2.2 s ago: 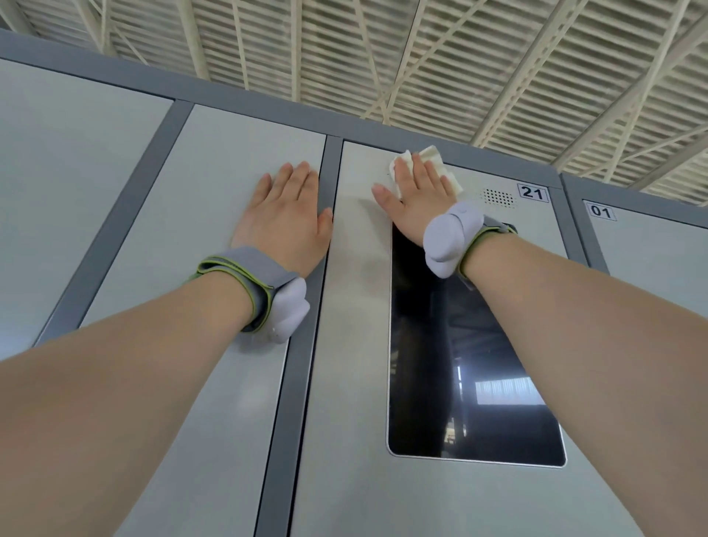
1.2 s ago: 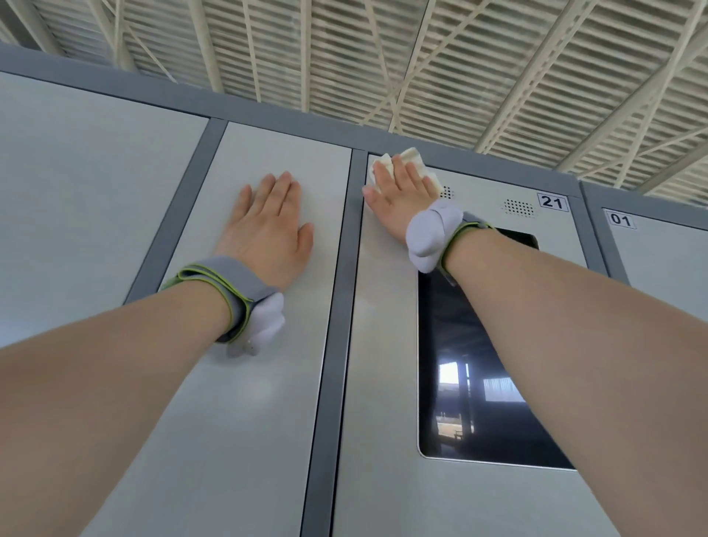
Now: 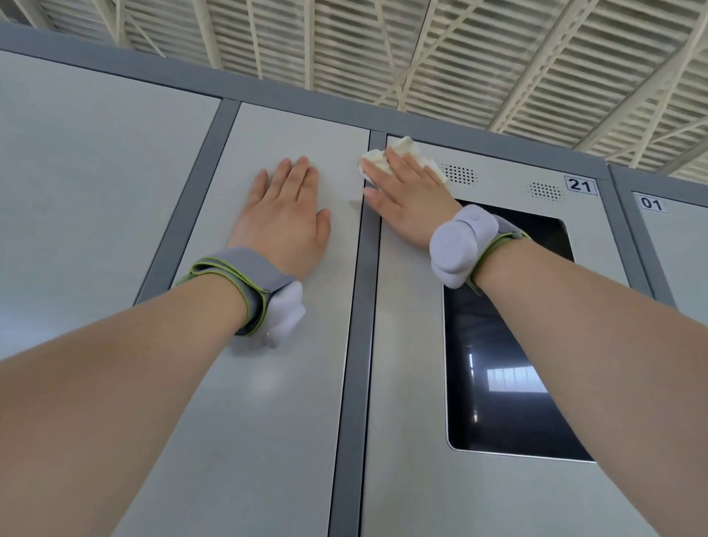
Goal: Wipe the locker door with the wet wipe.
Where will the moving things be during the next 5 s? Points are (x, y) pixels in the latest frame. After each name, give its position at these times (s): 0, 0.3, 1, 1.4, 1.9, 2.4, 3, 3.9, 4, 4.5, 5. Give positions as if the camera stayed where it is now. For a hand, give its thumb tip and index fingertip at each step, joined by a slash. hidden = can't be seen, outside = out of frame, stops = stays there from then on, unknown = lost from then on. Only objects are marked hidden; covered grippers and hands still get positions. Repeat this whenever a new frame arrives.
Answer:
white wet wipe: (400, 164) (407, 159) (401, 212) (426, 209) (440, 210) (454, 212) (469, 238) (489, 235) (489, 240) (503, 244) (524, 239)
left hand: (319, 204)/(306, 156) (317, 204)/(308, 158) (308, 211)/(305, 169) (308, 219)/(304, 175) (312, 227)/(306, 187) (353, 240)/(336, 197) (356, 249)/(337, 202) (361, 254)/(335, 206) (362, 256)/(335, 206) (351, 252)/(336, 206) (354, 251)/(336, 203)
right hand: (367, 187)/(360, 159) (374, 178)/(369, 155) (363, 250)/(354, 209) (386, 238)/(382, 201) (390, 236)/(394, 198) (405, 237)/(413, 197) (418, 279)/(427, 223) (438, 266)/(443, 219) (446, 274)/(447, 224) (462, 277)/(459, 227) (478, 267)/(480, 220)

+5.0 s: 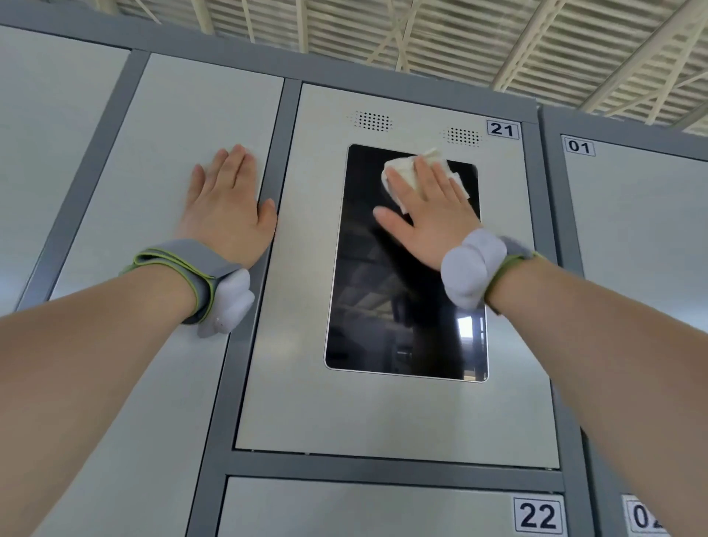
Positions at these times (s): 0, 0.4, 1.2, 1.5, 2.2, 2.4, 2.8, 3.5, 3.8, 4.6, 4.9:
white wet wipe: (424, 180) (426, 192) (455, 192) (469, 183) (484, 204) (496, 196) (499, 212) (522, 218) (513, 233) (476, 234) (473, 209)
left hand: (261, 196)/(243, 150) (289, 198)/(257, 152) (296, 208)/(261, 161) (297, 210)/(264, 164) (296, 210)/(262, 164) (298, 209)/(262, 167) (294, 211)/(262, 167) (294, 217)/(263, 171) (299, 228)/(263, 182) (302, 237)/(263, 194) (298, 238)/(266, 193)
right hand: (377, 209)/(388, 164) (377, 225)/(388, 177) (402, 216)/(418, 172) (417, 201)/(435, 163) (429, 224)/(450, 181) (442, 216)/(464, 174) (445, 235)/(468, 190) (459, 231)/(486, 192) (455, 258)/(473, 212) (424, 265)/(433, 217) (420, 238)/(432, 193)

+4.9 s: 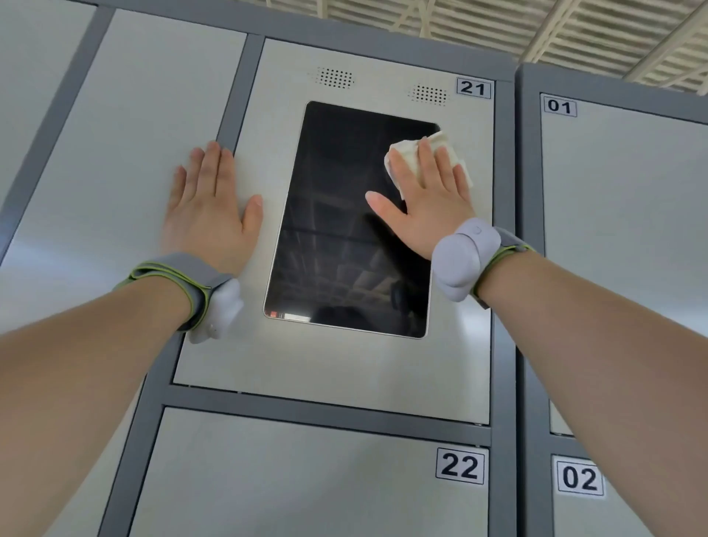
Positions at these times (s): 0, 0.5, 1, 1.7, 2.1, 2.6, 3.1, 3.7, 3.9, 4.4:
white wet wipe: (427, 166) (401, 149) (378, 154) (331, 176) (331, 164) (317, 164) (287, 172) (263, 176) (276, 150) (268, 157)
left hand: (248, 193)/(218, 146) (248, 194)/(217, 146) (247, 196)/(221, 147) (183, 189)/(170, 141) (180, 189)/(169, 139) (178, 187)/(167, 136) (179, 190)/(166, 141) (175, 194)/(169, 140) (176, 194)/(169, 143) (157, 203)/(170, 157)
right hand: (371, 194)/(389, 151) (341, 172)/(366, 133) (316, 182)/(344, 138) (277, 214)/(299, 159) (275, 200)/(301, 148) (256, 201)/(288, 151) (221, 215)/(259, 160) (197, 223)/(240, 163) (220, 182)/(247, 135) (211, 186)/(238, 142)

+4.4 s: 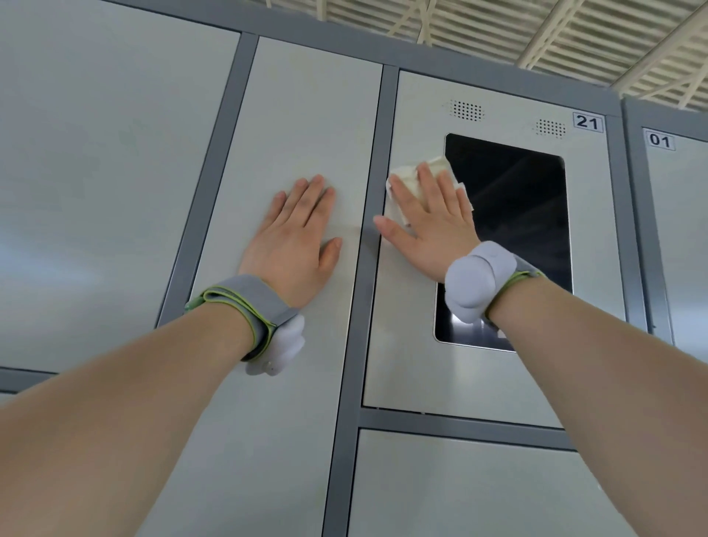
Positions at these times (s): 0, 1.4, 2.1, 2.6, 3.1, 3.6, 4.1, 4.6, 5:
white wet wipe: (428, 192) (404, 246) (434, 236) (454, 235) (468, 236) (486, 241) (513, 249) (531, 250) (544, 230)
left hand: (340, 236)/(327, 187) (329, 244)/(319, 194) (328, 243)/(319, 196) (329, 244)/(320, 197) (331, 241)/(318, 199) (350, 243)/(328, 199) (392, 280)/(357, 230) stops
right hand: (375, 218)/(389, 174) (357, 293)/(368, 232) (380, 269)/(401, 217) (388, 269)/(421, 214) (408, 279)/(432, 221) (435, 280)/(450, 223) (461, 291)/(474, 230) (477, 292)/(490, 232) (492, 259)/(509, 212)

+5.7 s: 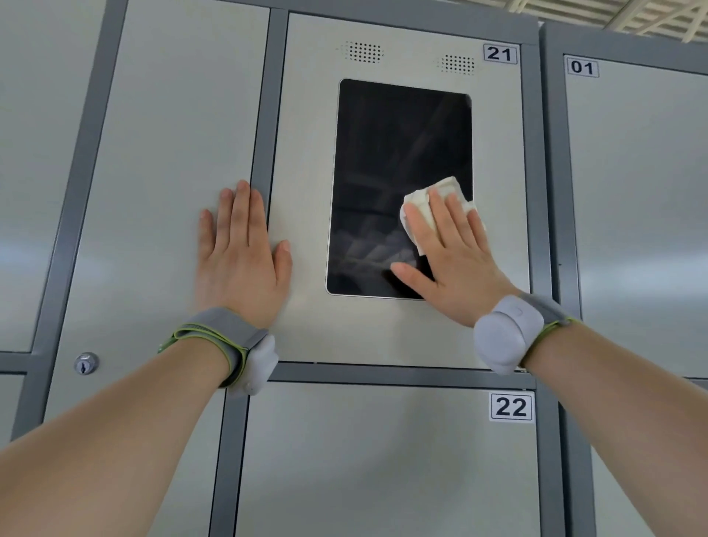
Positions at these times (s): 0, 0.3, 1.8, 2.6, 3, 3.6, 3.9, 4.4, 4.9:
white wet wipe: (439, 214) (457, 183) (502, 199) (515, 215) (491, 252) (466, 228) (435, 254) (409, 248) (394, 239)
left hand: (279, 239)/(246, 191) (278, 238)/(247, 190) (283, 242)/(246, 195) (288, 244)/(246, 198) (288, 244)/(246, 198) (286, 246)/(247, 199) (277, 249)/(248, 199) (270, 256)/(251, 208) (261, 263)/(248, 212)
right hand: (398, 264)/(406, 200) (403, 215)/(425, 167) (438, 227)/(474, 174) (457, 240)/(483, 193) (436, 289)/(453, 231) (409, 264)/(434, 210) (388, 304)/(400, 239) (354, 297)/(376, 232) (341, 292)/(365, 222)

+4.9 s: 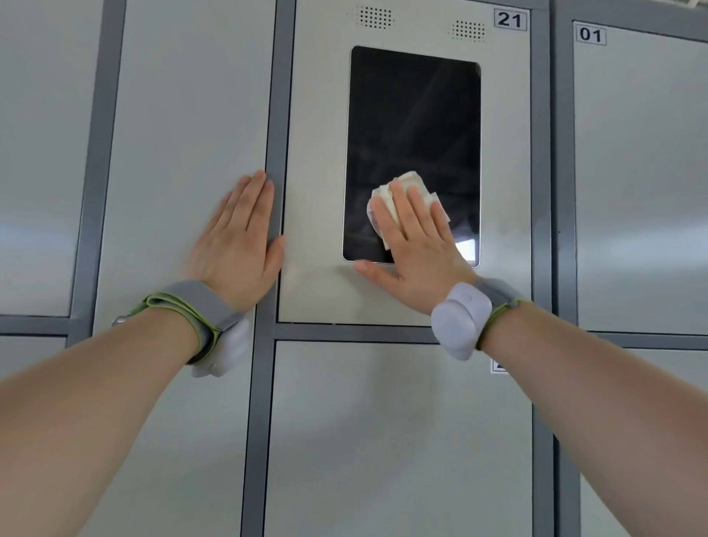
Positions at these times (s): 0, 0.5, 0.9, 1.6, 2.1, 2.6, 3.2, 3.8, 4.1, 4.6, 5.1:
white wet wipe: (406, 208) (376, 201) (338, 213) (318, 176) (315, 178) (302, 202) (314, 224) (332, 249) (355, 223) (375, 227) (389, 229)
left hand: (279, 233)/(263, 183) (230, 231)/(199, 179) (228, 233)/(198, 182) (214, 232)/(199, 181) (204, 233)/(200, 188) (203, 240)/(200, 194) (203, 241)/(199, 194) (201, 241)/(198, 195) (202, 245)/(200, 197) (208, 248)/(201, 198) (214, 251)/(202, 202)
right hand: (357, 259)/(376, 192) (325, 257)/(344, 189) (285, 272)/(309, 205) (279, 226)/(288, 169) (269, 220)/(290, 165) (262, 251)/(277, 193) (266, 277)/(292, 214) (287, 301)/(313, 235) (310, 264)/(337, 204) (324, 270)/(356, 208) (336, 274)/(369, 211)

